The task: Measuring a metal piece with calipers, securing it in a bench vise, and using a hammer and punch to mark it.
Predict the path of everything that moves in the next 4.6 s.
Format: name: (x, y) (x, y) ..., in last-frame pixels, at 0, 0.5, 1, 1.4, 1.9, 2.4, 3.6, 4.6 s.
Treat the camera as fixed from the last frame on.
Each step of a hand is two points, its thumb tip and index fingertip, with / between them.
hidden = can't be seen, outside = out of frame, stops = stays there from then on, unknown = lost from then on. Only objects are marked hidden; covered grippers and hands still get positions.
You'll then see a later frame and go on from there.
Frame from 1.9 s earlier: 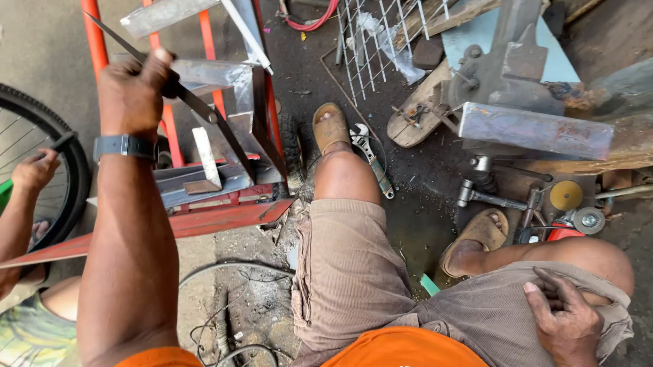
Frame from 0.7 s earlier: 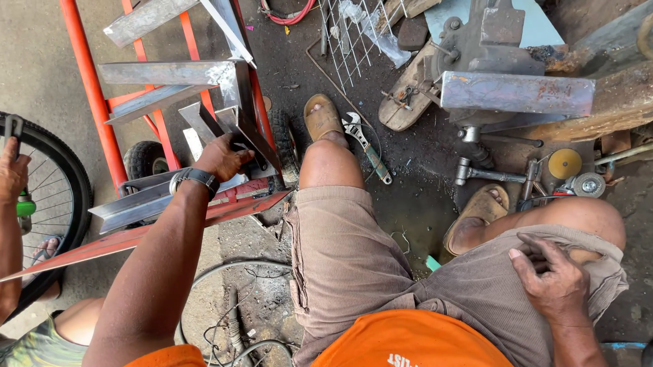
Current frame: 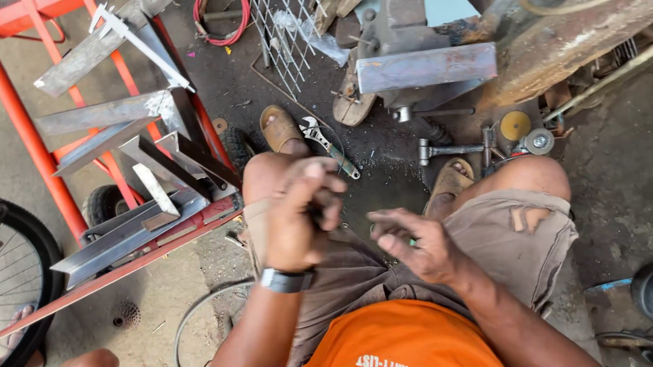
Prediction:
blue-gray steel angle workpiece: (426, 67) (426, 67) (426, 65) (427, 63) (431, 63) (427, 67) (503, 56) (449, 189)
steel vise handle: (437, 113) (437, 113) (430, 110) (434, 109) (368, 119) (367, 120) (412, 118) (412, 118)
left hand: (317, 169)/(330, 163) (327, 120)/(332, 116) (392, 124)/(392, 120) (396, 116)/(393, 131) (292, 91)/(292, 93) (298, 78)/(297, 73) (439, 167)/(440, 142) (497, 195)/(473, 183)
right hand: (383, 237)/(370, 220) (428, 163)/(427, 152) (462, 101)/(477, 42) (466, 82)/(470, 50) (482, 85)/(469, 47) (472, 72)/(465, 46) (553, 55)/(551, 37) (486, 201)/(504, 180)

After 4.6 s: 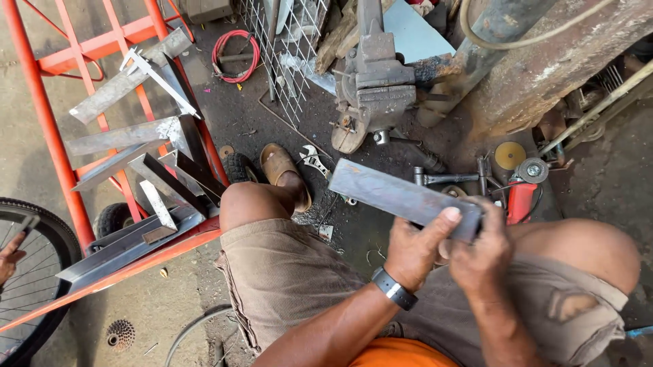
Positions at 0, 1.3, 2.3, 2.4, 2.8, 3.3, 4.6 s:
blue-gray steel angle workpiece: (404, 199) (366, 94) (381, 74) (382, 77) stops
left hand: (458, 209)/(442, 200) (296, 118)/(300, 97) (333, 88)/(319, 78) (343, 99)/(328, 65) (345, 100)/(332, 72) stops
right hand: (456, 218)/(471, 197) (374, 126)/(396, 66) (387, 99)/(397, 51) (387, 98)/(397, 54) (395, 86)/(403, 53) (397, 173)/(412, 160) (433, 139)/(430, 160)

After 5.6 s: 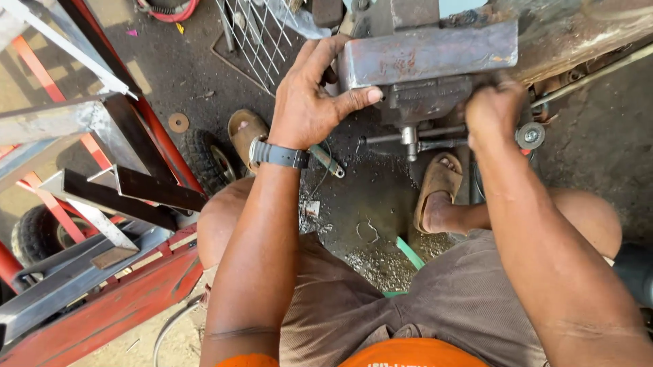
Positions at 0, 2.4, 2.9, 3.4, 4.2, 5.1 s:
blue-gray steel angle workpiece: (431, 55) (432, 69) stops
metal ball-peen hammer: (444, 144) (415, 164) (429, 169) (534, 210) (500, 157) (486, 159)
green plastic stool: (406, 273) (406, 273) (406, 273) (406, 273) (389, 267) (395, 261)
right hand: (481, 97)/(473, 88) (428, 171)/(430, 152) (435, 163)/(438, 179) (515, 204)/(517, 191) (507, 128)/(500, 133) (491, 130)/(485, 136)

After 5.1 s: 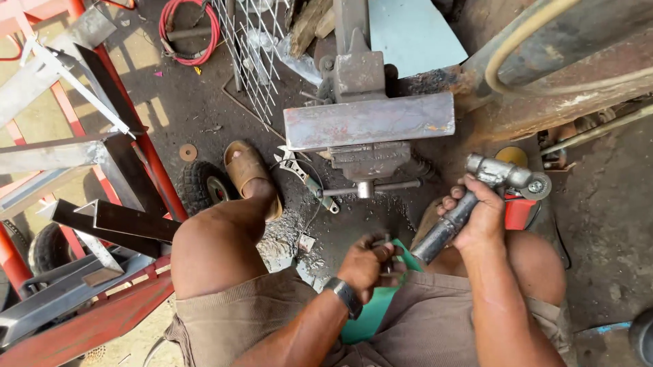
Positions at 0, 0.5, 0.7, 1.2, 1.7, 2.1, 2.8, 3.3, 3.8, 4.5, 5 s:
metal ball-peen hammer: (466, 207) (461, 201) (458, 199) (445, 208) (451, 213) stops
steel center punch: (389, 260) (246, 114) (275, 92) (289, 100) (302, 108) (306, 106) stops
left hand: (391, 248)/(387, 237) (264, 132)/(239, 117) (285, 102)/(265, 78) (288, 103)/(280, 89) (301, 112)/(289, 101) (308, 112)/(299, 104) (311, 113)/(303, 106) stops
right hand: (467, 178)/(461, 184) (461, 175)/(458, 181) (456, 173)/(453, 179) (444, 180)/(439, 184) (451, 185)/(445, 187) stops

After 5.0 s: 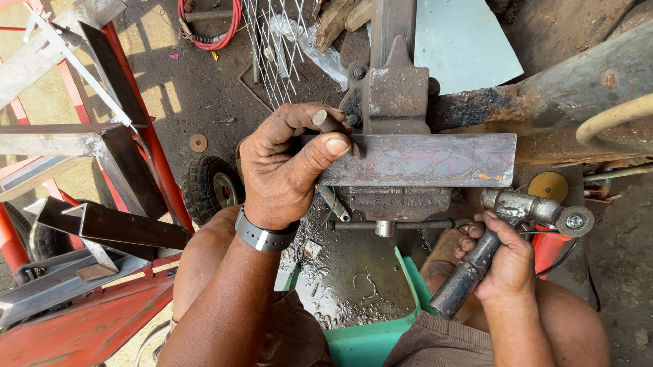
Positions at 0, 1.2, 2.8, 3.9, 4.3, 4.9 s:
metal ball-peen hammer: (485, 251) (552, 343) hidden (532, 262) (516, 254) (505, 251)
steel center punch: (338, 133) (383, 155) (348, 136) (336, 122) (345, 130) (349, 131)
left hand: (342, 142)/(332, 129) (386, 171)/(386, 140) (362, 155)/(362, 129) (336, 136)/(327, 112) (350, 141)/(343, 125) (356, 145)/(348, 125)
right hand: (488, 215)/(478, 218) (539, 342)/(525, 284) unknown

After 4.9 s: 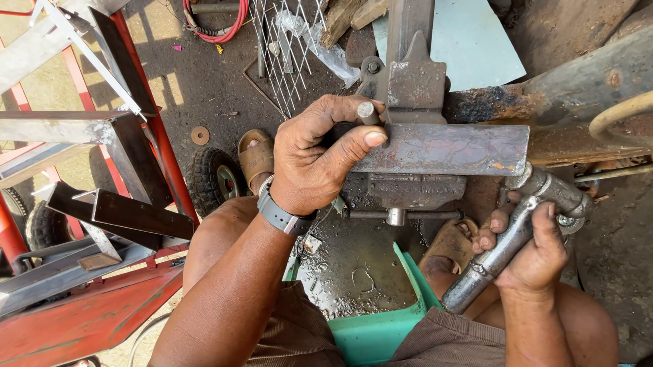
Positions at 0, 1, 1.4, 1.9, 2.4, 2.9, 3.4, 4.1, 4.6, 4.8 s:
metal ball-peen hammer: (507, 243) (573, 232) (573, 215) (623, 246) (587, 187) (578, 244) (498, 295) (463, 255) (456, 259) (456, 258)
steel center punch: (372, 121) (397, 152) (403, 146) (414, 140) (408, 129) (412, 147) (300, 92) (345, 114) (367, 125) (370, 125)
left hand: (378, 135)/(372, 116) (402, 160)/(398, 133) (402, 152)/(398, 125) (411, 154)/(407, 126) (407, 158)/(409, 127) (403, 157)/(402, 128) (301, 90)/(309, 96) (348, 123)/(338, 99) (376, 135)/(365, 114) (376, 136)/(365, 116)
right hand: (550, 208)/(512, 197) (502, 222)/(569, 166) (458, 180)/(436, 134) (526, 200)/(621, 201) (503, 173)/(608, 264) (491, 200)/(547, 254) (522, 255)/(500, 257) (479, 218)/(460, 224) (470, 219)/(453, 225) (470, 218)/(454, 225)

